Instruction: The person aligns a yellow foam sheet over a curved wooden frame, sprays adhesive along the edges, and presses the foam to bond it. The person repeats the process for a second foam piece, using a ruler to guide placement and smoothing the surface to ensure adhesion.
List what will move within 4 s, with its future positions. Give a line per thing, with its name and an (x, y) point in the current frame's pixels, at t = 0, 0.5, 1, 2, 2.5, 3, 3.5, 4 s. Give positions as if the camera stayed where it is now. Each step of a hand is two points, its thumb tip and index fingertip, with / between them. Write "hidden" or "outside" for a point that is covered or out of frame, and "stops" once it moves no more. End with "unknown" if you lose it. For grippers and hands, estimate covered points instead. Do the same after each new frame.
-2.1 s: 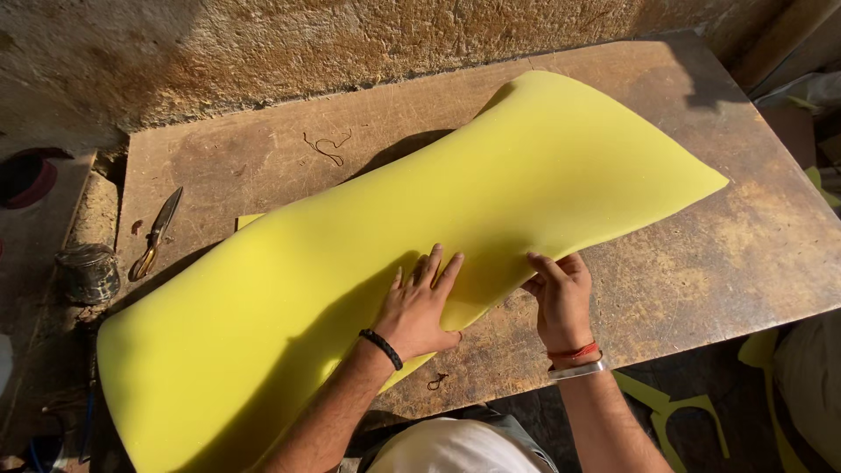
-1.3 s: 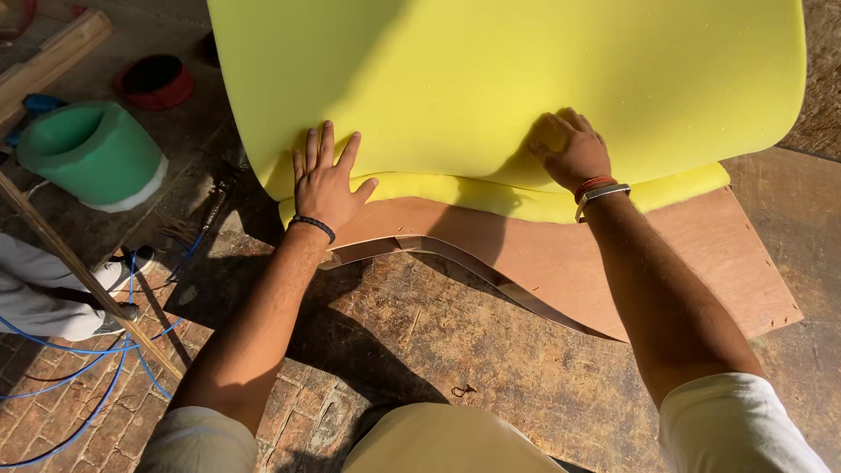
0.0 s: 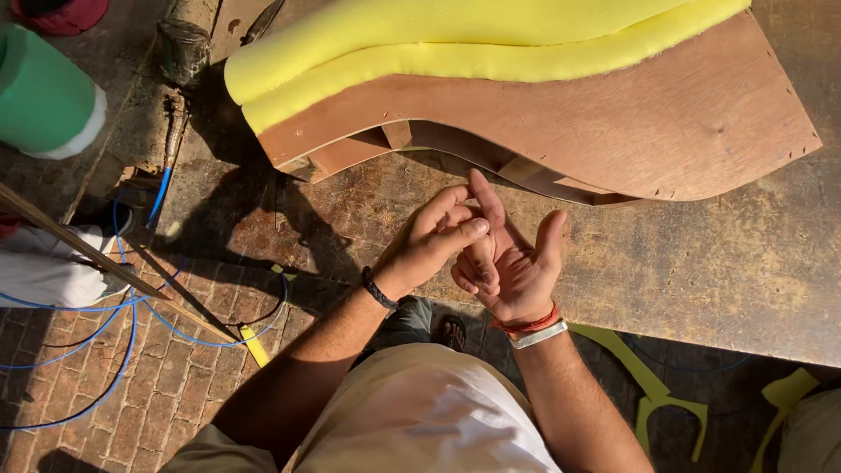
metal adhesive spray gun: (181, 63) (181, 63) (181, 63) (181, 63) (220, 85) (199, 71) (226, 34) outside
blue air hose: (158, 204) (158, 204) (158, 204) (158, 204) (158, 204) (152, 195) (31, 166) (301, 244)
left hand: (482, 223)/(487, 199) (416, 263)/(416, 267) (250, 308)/(271, 284) (200, 199)/(217, 191) (246, 158)/(233, 163) (225, 147)/(217, 145) (217, 162)/(188, 98) (257, 237)/(253, 229)
right hand: (572, 213)/(468, 178) (492, 258)/(371, 216) (327, 263)/(208, 264) (196, 171)/(192, 172) (212, 103)/(211, 107) (213, 168)/(226, 172) (214, 115)/(274, 91) (483, 73)/(493, 45)

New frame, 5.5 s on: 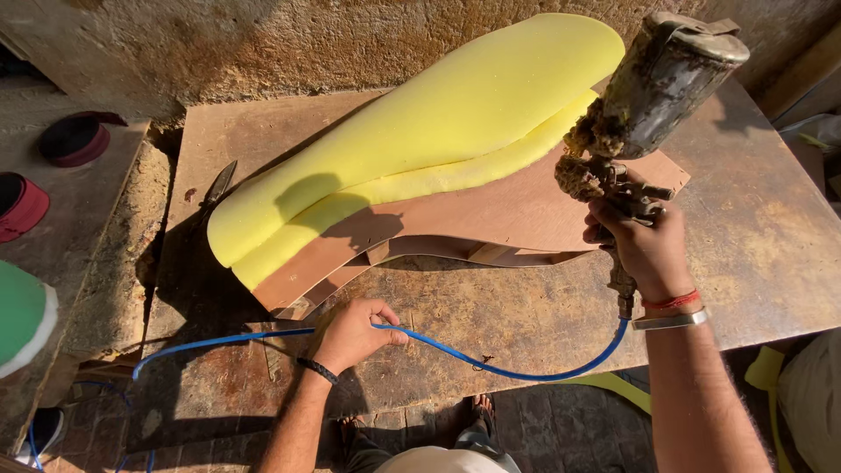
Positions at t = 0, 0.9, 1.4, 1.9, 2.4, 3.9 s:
metal adhesive spray gun: (637, 131) (708, 75) (737, 101) (796, 127) outside (532, 252)
blue air hose: (414, 335) (474, 290) (482, 294) (491, 301) (493, 317) (305, 409)
left hand: (404, 338)/(394, 326) (476, 294)/(460, 287) (492, 299)/(476, 287) (499, 307)/(486, 297) (506, 326)/(491, 315) (288, 423)/(282, 389)
right hand: (595, 203)/(602, 172) (666, 137)/(666, 121) (693, 163)/(689, 163) (736, 185)/(736, 181) (771, 232)/(768, 233) (504, 312)/(504, 302)

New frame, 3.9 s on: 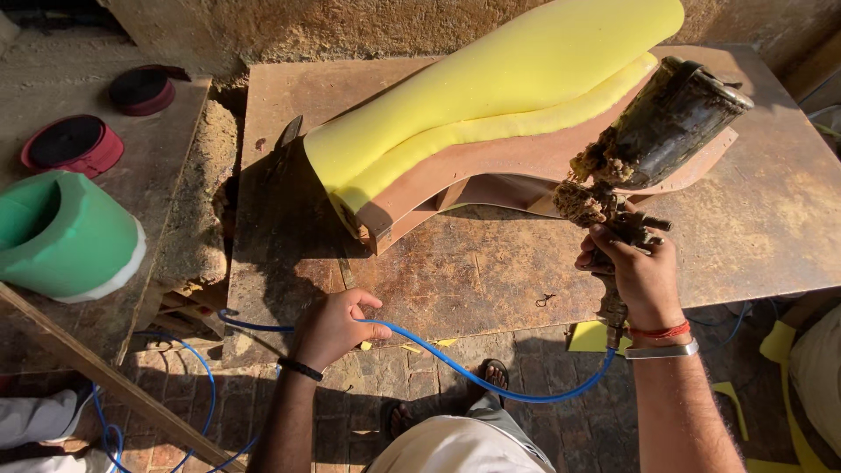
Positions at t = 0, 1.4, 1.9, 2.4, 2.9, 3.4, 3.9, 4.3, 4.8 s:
metal adhesive spray gun: (640, 164) (599, 160) (657, 176) (748, 183) (802, 194) outside outside outside outside
blue air hose: (394, 328) (404, 319) (441, 310) (476, 295) (516, 286) (541, 263) (557, 261) (563, 254) (571, 263)
left hand: (386, 335)/(375, 310) (397, 325)/(378, 297) (438, 318)/(424, 290) (476, 303)/(463, 277) (519, 296)/(503, 270) (546, 275)/(530, 252) (566, 273)/(550, 253) (572, 264)/(555, 247) (578, 274)/(561, 257)
right hand: (598, 228)/(597, 220) (560, 235)/(560, 215) (618, 249)/(616, 242) (695, 250)/(696, 231) (740, 256)/(742, 238) (779, 227)/(784, 210) (784, 226)/(786, 215) (822, 215)/(824, 206) outside

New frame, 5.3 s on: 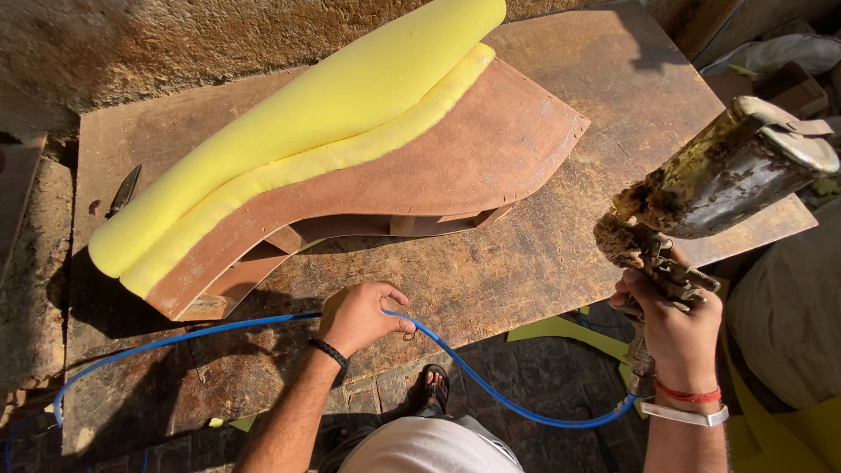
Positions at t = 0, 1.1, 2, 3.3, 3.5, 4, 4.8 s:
metal adhesive spray gun: (690, 210) (266, 289) (426, 200) (695, 258) (674, 287) (576, 269) (188, 194)
blue air hose: (410, 319) (252, 411) (290, 352) (347, 339) (346, 347) (324, 353) (243, 419)
left hand: (415, 332)/(402, 305) (178, 452)/(172, 415) (242, 381)/(232, 350) (322, 357)/(312, 330) (318, 370)/(310, 340) (293, 374)/(286, 338) (174, 433)/(165, 401)
right hand: (634, 272)/(641, 243) (306, 361)/(312, 310) (421, 274)/(428, 252) (611, 296)/(642, 270) (596, 321)/(622, 290) (533, 319)/(537, 313) (244, 267)/(254, 229)

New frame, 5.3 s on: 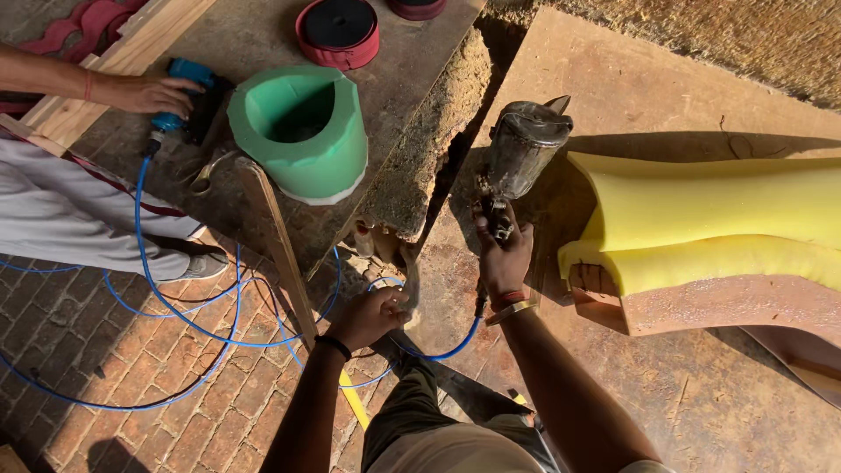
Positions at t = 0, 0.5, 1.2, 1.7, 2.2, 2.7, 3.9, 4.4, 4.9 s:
large yellow foam sheet: (729, 197) (729, 197) (729, 197) outside outside outside outside outside outside
metal adhesive spray gun: (515, 164) (465, 151) (476, 168) stops
blue air hose: (427, 356) (395, 291) (382, 259) (382, 259) (382, 259) hidden hidden hidden hidden
left hand: (411, 319)/(405, 303) (383, 299)/(388, 292) (436, 296)/(442, 286) (629, 142)/(632, 154) (828, 61)/outside outside outside/(832, 292) outside outside
right hand: (480, 222)/(501, 204) (439, 191)/(469, 184) (469, 288)/(482, 273) (658, 456)/(661, 449) outside outside outside outside outside

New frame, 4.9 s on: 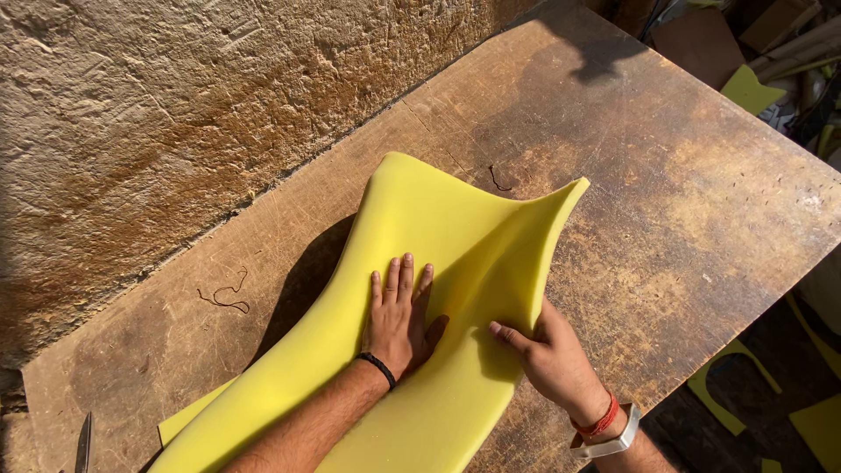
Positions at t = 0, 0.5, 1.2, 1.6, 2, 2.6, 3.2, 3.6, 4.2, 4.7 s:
large yellow foam sheet: (348, 342) (371, 339) (389, 323) (401, 316) (396, 322) (388, 315) (364, 332) (359, 355) (358, 360) (345, 355)
left hand: (440, 313)/(426, 262) (479, 294)/(453, 244) (481, 296)/(471, 247) (534, 277)/(529, 228) (510, 270)/(493, 224) (527, 266)/(521, 227) (527, 260)/(521, 211) (350, 318)/(320, 277) (474, 361)/(452, 304) (501, 348)/(456, 285)
right hand: (498, 326)/(502, 301) (545, 258)/(545, 239) (558, 280)/(562, 254) (554, 284)/(563, 264) (531, 255)/(527, 246) (552, 254)/(549, 247) (471, 235)/(481, 192) (469, 237)/(480, 186) (466, 233)/(481, 179) (463, 283)/(463, 236)

